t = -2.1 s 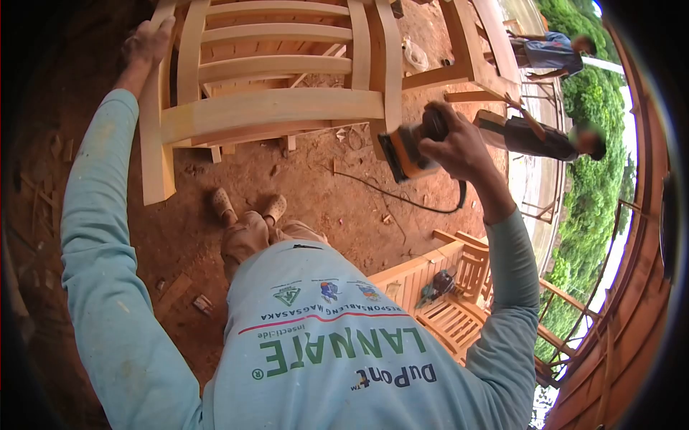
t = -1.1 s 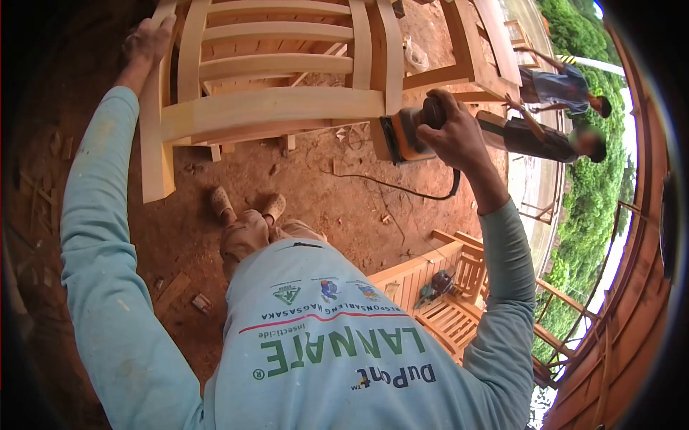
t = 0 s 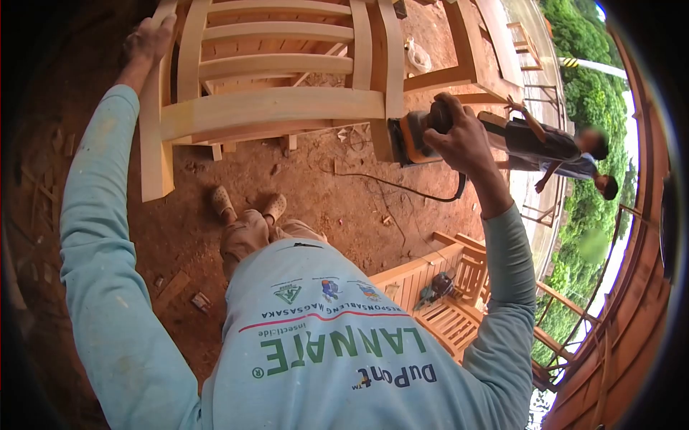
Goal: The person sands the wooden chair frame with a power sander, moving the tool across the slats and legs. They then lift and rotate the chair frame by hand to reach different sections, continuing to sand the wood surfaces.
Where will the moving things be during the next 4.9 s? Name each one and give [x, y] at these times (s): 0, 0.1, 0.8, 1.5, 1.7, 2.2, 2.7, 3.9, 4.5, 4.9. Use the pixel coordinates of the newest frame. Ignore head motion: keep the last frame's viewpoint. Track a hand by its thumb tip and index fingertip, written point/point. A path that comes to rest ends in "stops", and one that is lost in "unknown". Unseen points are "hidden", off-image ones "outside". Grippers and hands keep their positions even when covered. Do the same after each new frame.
orange and black power sander: [419, 138] [421, 153] [422, 166] [407, 94] [405, 128] [407, 94] [406, 108] [411, 57] [407, 50] [407, 99]
right hand: [431, 138]/[439, 102] [436, 147]/[440, 111] [434, 155]/[435, 118] [418, 98]/[437, 67] [420, 120]/[431, 86] [419, 97]/[438, 65] [418, 108]/[436, 75] [421, 47]/[437, 26] [416, 40]/[435, 20] [422, 100]/[436, 69]

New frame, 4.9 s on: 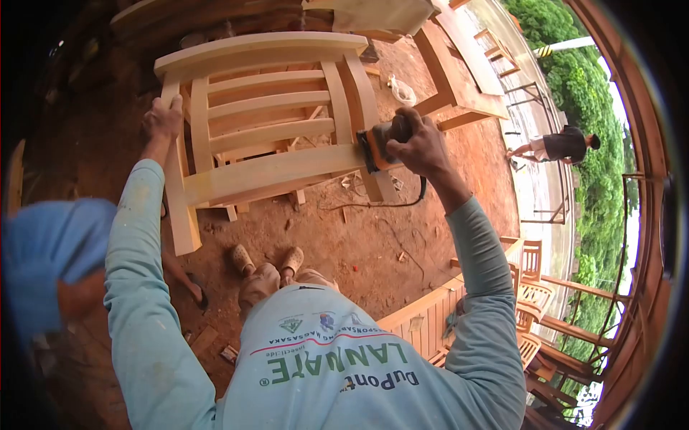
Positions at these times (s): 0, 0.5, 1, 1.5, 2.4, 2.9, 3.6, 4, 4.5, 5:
orange and black power sander: [382, 144] [443, 185] [423, 205] [406, 163] [374, 66] [369, 65] [394, 118] [407, 167] [431, 192] [405, 209]
left hand: [179, 95]/[164, 102] [177, 94]/[162, 101] [169, 99]/[152, 101] [164, 157]/[143, 167] [170, 156]/[158, 172] [170, 155]/[157, 172] [169, 155]/[147, 167] [168, 156]/[147, 167] [168, 155]/[153, 166] [136, 201]/[140, 205]
right hand: [393, 142]/[401, 110] [468, 183]/[452, 167] [443, 198]/[434, 175] [423, 159]/[419, 137] [388, 53]/[384, 55] [383, 51]/[378, 48] [413, 112]/[408, 98] [423, 159]/[416, 138] [446, 190]/[437, 161] [426, 210]/[425, 165]

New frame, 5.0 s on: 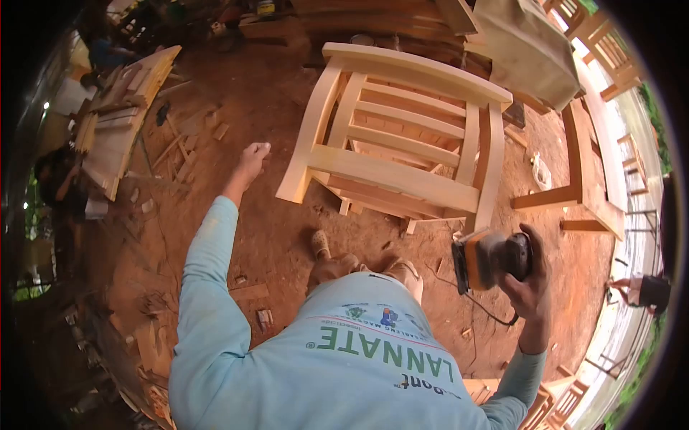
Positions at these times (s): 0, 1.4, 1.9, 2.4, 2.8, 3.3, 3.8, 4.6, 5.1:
orange and black power sander: [484, 261] [335, 169] [326, 149] [327, 149] [313, 146] [302, 142] [300, 140] [300, 154] [301, 155]
left hand: [267, 143]/[269, 149] [246, 164]/[245, 166] [249, 168]/[244, 170] [242, 166]/[240, 168] [249, 167]/[247, 170] [247, 170]/[245, 173] [248, 172]/[246, 176] [311, 58]/[317, 48] [344, 72]/[350, 42]
right hand: [502, 271]/[520, 229] [338, 180]/[362, 150] [327, 159]/[348, 128] [328, 157]/[351, 127] [315, 155]/[336, 124] [304, 154]/[322, 121] [302, 153]/[318, 120] [302, 166]/[321, 134] [301, 170]/[319, 136]

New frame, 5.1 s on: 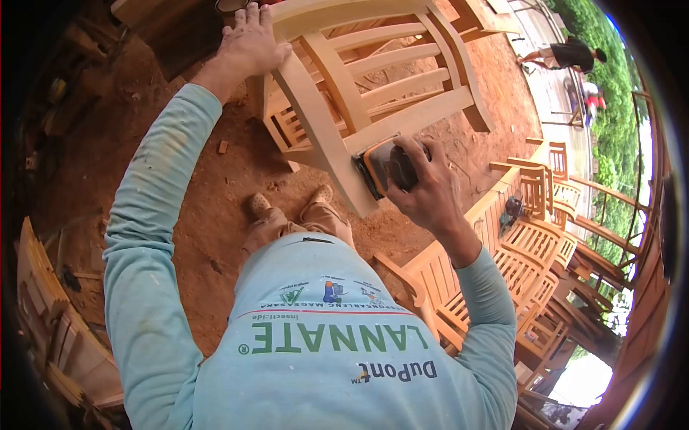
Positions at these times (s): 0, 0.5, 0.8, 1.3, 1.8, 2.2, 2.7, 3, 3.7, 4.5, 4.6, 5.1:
orange and black power sander: [384, 168] [379, 161] [373, 151] [380, 163] [402, 150] [399, 149] [399, 139] [386, 151] [400, 148] [405, 146] [409, 140] [378, 143]
right hand: [394, 180]/[397, 137] [389, 173]/[393, 129] [383, 165]/[388, 119] [390, 177]/[394, 134] [410, 158]/[422, 119] [409, 157]/[416, 119] [408, 147]/[417, 108] [400, 158]/[404, 117] [413, 156]/[417, 116] [418, 152]/[419, 113] [419, 148]/[422, 108] [391, 149]/[395, 107]

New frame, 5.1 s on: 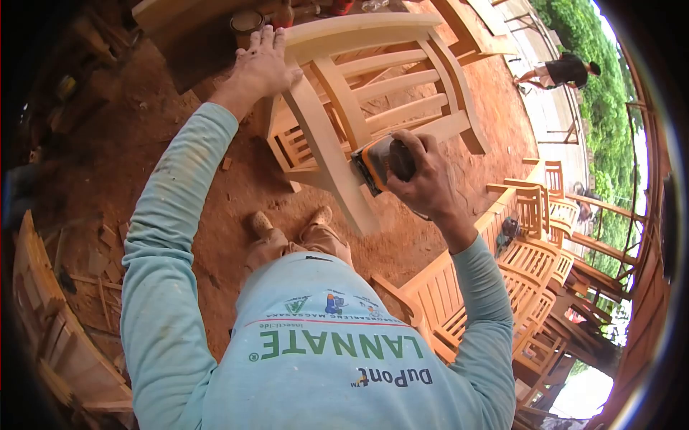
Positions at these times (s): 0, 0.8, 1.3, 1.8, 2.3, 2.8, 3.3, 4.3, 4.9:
orange and black power sander: [381, 164] [352, 87] [338, 66] [367, 124] [376, 149] [347, 82] [347, 78] [347, 82] [344, 84]
left hand: [294, 68]/[278, 27] [291, 90]/[274, 30] [294, 95]/[276, 31] unknown
right hand: [392, 170]/[397, 131] [358, 82]/[360, 41] [338, 58]/[343, 21] [377, 128]/[381, 86] [385, 156]/[392, 115] [350, 74]/[350, 34] [344, 64]/[341, 27] [344, 68]/[339, 35] [340, 70]/[337, 35]

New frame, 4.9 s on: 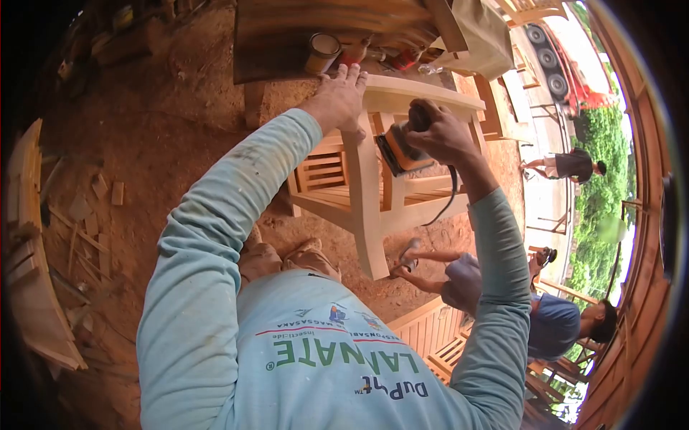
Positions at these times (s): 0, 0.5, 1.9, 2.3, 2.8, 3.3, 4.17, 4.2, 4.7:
orange and black power sander: [405, 146] [407, 146] [409, 227] [414, 219] [414, 182] [397, 118] [392, 97] [392, 97] [386, 98]
right hand: [408, 134]/[413, 100] [413, 133]/[416, 101] [416, 233]/[430, 200] [420, 226]/[436, 194] [417, 184]/[432, 149] [405, 115]/[418, 84] [400, 100]/[411, 72] [400, 100]/[411, 72] [393, 100]/[404, 70]

